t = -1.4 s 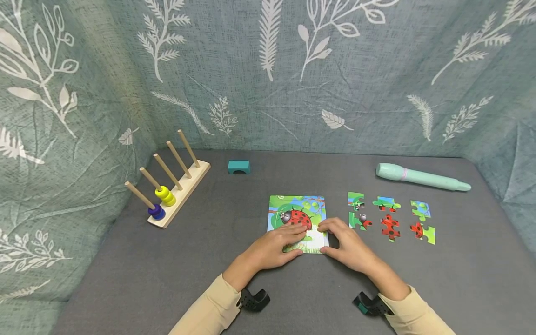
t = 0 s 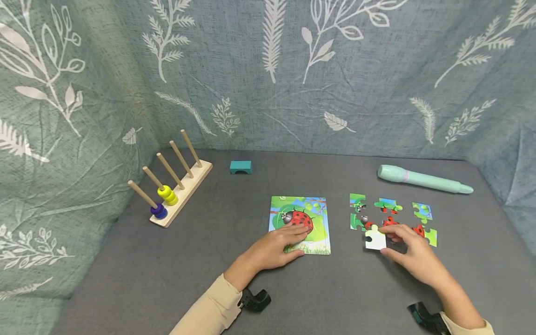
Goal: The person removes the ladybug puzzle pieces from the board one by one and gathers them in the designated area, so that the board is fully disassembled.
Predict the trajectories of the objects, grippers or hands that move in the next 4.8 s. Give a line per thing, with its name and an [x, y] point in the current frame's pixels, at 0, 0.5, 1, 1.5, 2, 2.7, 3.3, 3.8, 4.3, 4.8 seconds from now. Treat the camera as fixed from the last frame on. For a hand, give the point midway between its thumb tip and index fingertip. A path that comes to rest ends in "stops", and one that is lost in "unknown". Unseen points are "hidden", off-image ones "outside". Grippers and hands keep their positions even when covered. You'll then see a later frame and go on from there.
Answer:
light green and white corner puzzle piece: [376, 239] [428, 254] [428, 258] stops
green and white edge puzzle piece with ladybug legs: [301, 247] [301, 247] [301, 247] [301, 247] [301, 247] [301, 247] [299, 243] [299, 241] [324, 239] [372, 246]
left hand: [296, 241] [295, 241] [295, 241] [295, 241] [294, 240] [281, 235] stops
right hand: [365, 238] [415, 251] [415, 256] [407, 247] [340, 236] [291, 235] [291, 239] [291, 237] [315, 235] [361, 243]

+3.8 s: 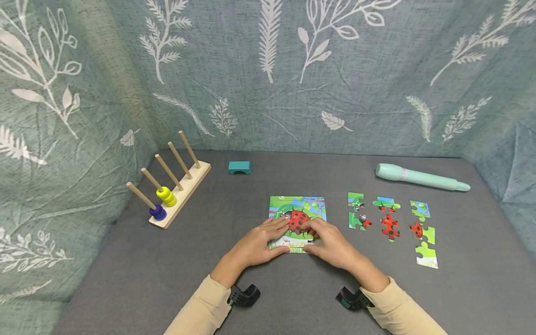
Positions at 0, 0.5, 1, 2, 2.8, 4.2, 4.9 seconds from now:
green and white edge puzzle piece with ladybug legs: [298, 240] [323, 238] [371, 244] [394, 251] stops
right hand: [290, 236] [314, 234] [360, 241] [382, 248] [357, 236] [273, 236] [273, 237]

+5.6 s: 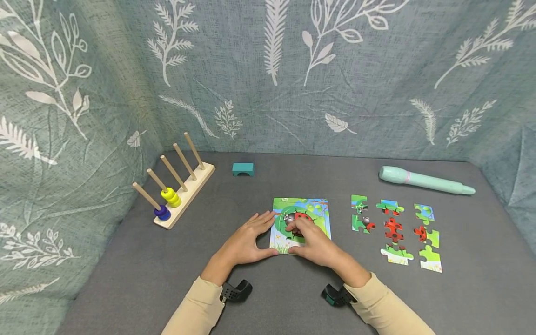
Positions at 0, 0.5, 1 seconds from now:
green and pale blue corner puzzle piece: [281, 242] [286, 237] [333, 234]
right hand: [276, 239] [280, 234] [325, 232]

